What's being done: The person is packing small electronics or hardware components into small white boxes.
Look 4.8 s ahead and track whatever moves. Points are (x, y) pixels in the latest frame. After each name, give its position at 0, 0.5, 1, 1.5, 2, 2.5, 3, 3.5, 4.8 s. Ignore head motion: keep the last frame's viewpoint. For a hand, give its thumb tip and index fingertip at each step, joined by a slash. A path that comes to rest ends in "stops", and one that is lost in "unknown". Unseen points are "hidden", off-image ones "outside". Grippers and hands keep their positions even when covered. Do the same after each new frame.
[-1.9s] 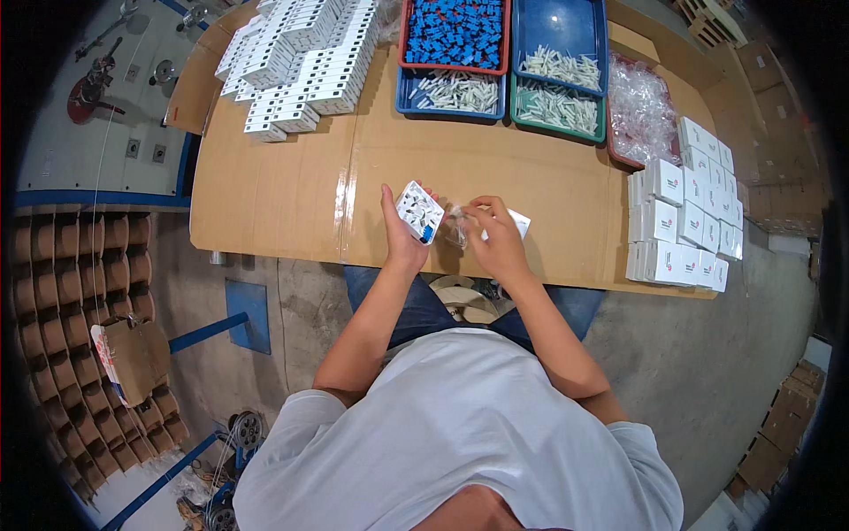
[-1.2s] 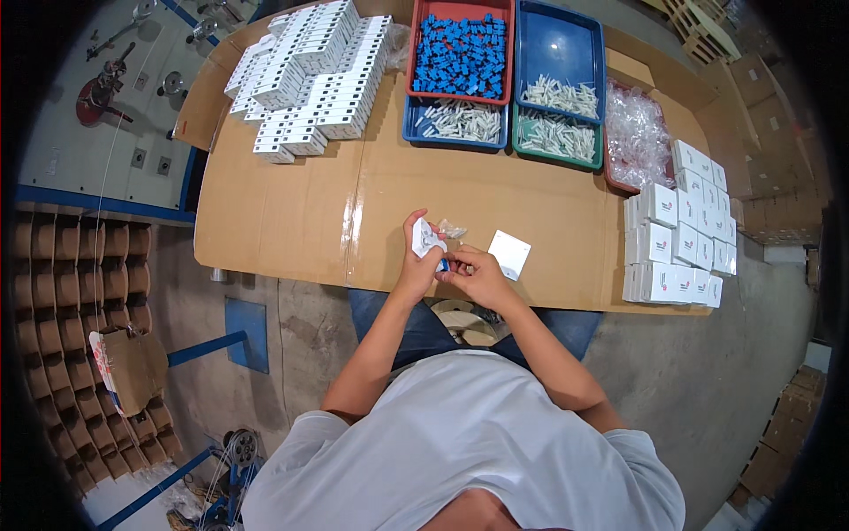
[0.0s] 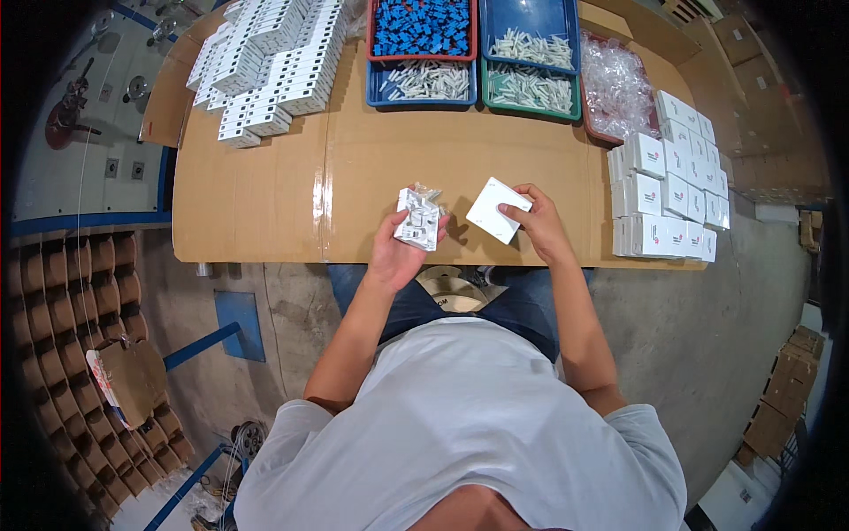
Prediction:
white box base with patterned insert: (418, 220) (448, 214) (446, 224) (449, 226) (460, 223) (476, 226) (496, 230) (480, 218) (490, 224)
white box lid with logo: (499, 210) (472, 216) (467, 227) (463, 228) (465, 222) (488, 229) (512, 231) (496, 222) (497, 224)
left hand: (402, 210)/(417, 188) (456, 199)/(455, 190) (437, 195)/(475, 206) (441, 193)/(476, 207) (453, 212)/(465, 209) (475, 236)/(476, 224) (499, 242)/(495, 222) (478, 224)/(478, 215) (480, 232)/(481, 212)
right hand: (499, 208)/(507, 194) (470, 227)/(476, 185) (466, 254)/(462, 205) (461, 257)/(455, 209) (463, 246)/(462, 206) (520, 181)/(493, 203) (548, 181)/(511, 209) (531, 179)/(507, 211) (496, 242)/(496, 222)

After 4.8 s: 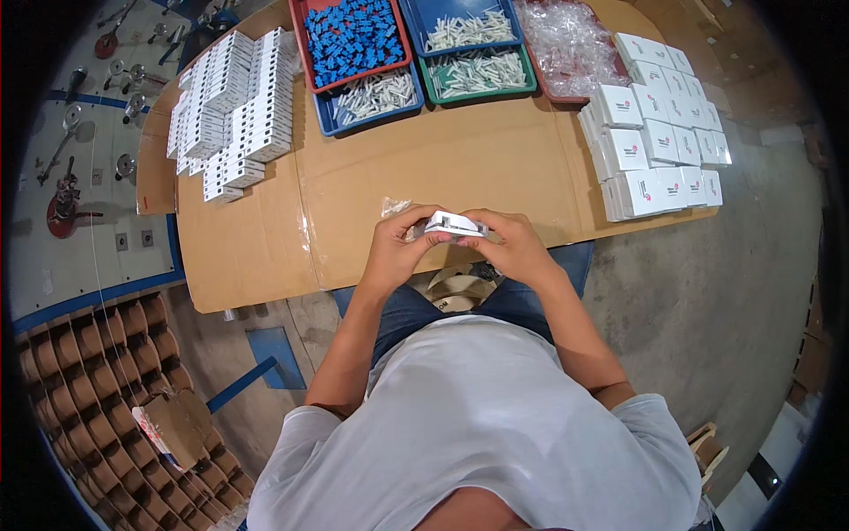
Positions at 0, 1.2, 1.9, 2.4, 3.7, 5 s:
white box base with patterned insert: (455, 226) (635, 155) hidden hidden hidden hidden
white box lid with logo: (455, 227) (640, 151) (644, 192) stops
small clear bag of white parts: (394, 206) (394, 206) (394, 206) (394, 206) (377, 221) (358, 243)
small clear bag of white parts: (415, 225) (415, 225) (415, 225) (415, 225) (467, 186) (474, 76)
left hand: (448, 236)/(445, 215) (444, 233)/(442, 211) (425, 237)/(426, 224) (381, 216)/(373, 218) (386, 212)/(395, 216) (363, 230)/(369, 237)
right hand: (463, 243)/(461, 223) (646, 157)/(662, 148) (648, 153)/(661, 162) (455, 214)/(457, 206) (475, 180)/(476, 177) (473, 62)/(470, 69)

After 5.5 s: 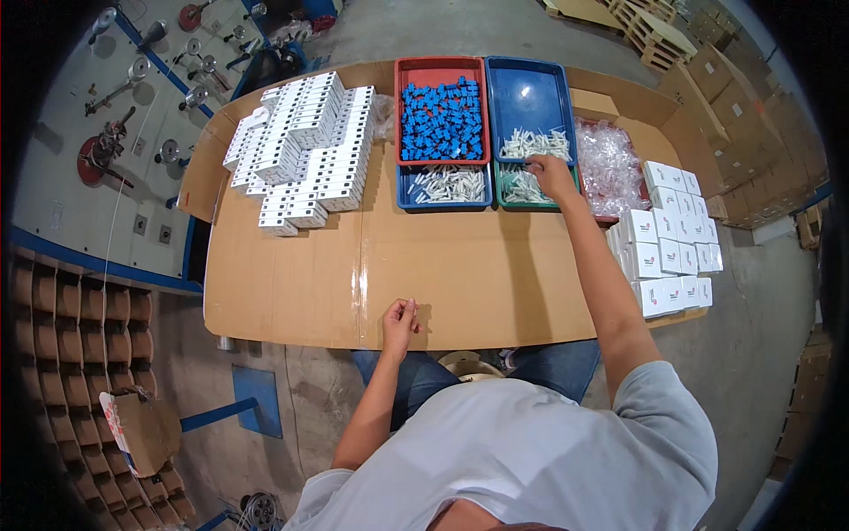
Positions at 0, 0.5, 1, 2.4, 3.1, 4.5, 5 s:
small clear bag of white parts: (405, 311) (407, 312) (406, 314) (543, 239) (524, 143) (587, 128) hidden
small clear bag of white parts: (528, 169) (530, 174) (589, 184) hidden hidden hidden hidden
left hand: (410, 300)/(416, 309) (400, 299)/(409, 303) (398, 300)/(403, 299) (440, 291)/(433, 283) stops
right hand: (531, 167)/(528, 158) (530, 169)/(532, 166) (595, 174)/(600, 174) (548, 235)/(549, 235) (521, 139)/(524, 144) (592, 131)/(595, 128) (553, 181)/(556, 173)

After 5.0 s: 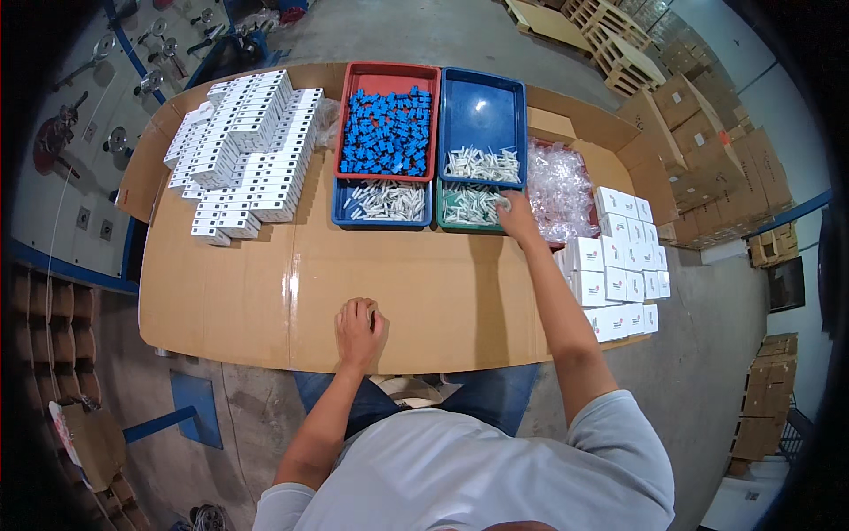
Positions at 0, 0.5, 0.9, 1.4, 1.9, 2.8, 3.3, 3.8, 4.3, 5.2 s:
right hand: (498, 202)/(502, 193) (478, 203)/(489, 193) (486, 199)/(499, 189) (476, 199)/(484, 189) (453, 207)/(456, 192) (449, 206)/(447, 188) (463, 202)/(475, 190) (460, 200)/(477, 188) (444, 203)/(445, 190) (482, 197)/(501, 194)

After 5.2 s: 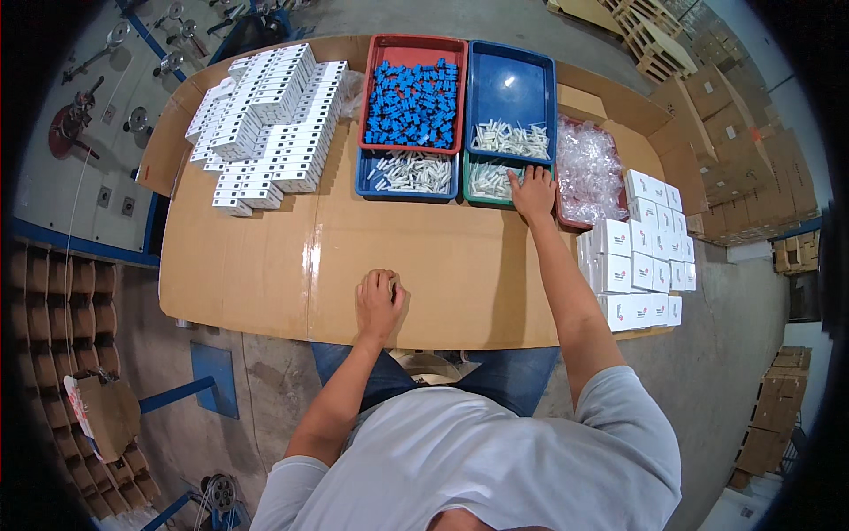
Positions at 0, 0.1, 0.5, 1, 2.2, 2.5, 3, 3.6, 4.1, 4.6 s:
right hand: (509, 171)/(528, 169) (509, 171)/(528, 171) (511, 173)/(524, 167) (498, 168)/(518, 163) (470, 177)/(474, 159) (477, 177)/(479, 164) (437, 182)/(436, 166) (409, 179)/(420, 163) (414, 175)/(425, 160) (400, 180)/(406, 163)

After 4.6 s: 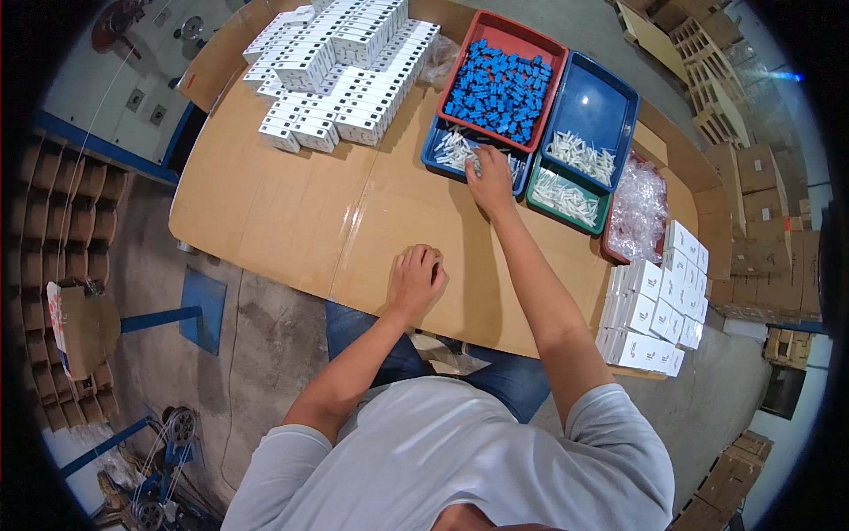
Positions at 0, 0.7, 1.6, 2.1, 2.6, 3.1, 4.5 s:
left hand: (440, 268)/(438, 257) (439, 269)/(437, 257) (438, 268)/(437, 257) (437, 268)/(435, 256) (435, 268)/(433, 256) (434, 266)/(432, 255) (446, 372)/(441, 367)
right hand: (469, 161)/(478, 147) (442, 154)/(446, 138) (475, 163)/(484, 148) (543, 150)/(550, 139) (559, 153)/(571, 139) (545, 148)/(547, 133) (618, 347)/(597, 360)

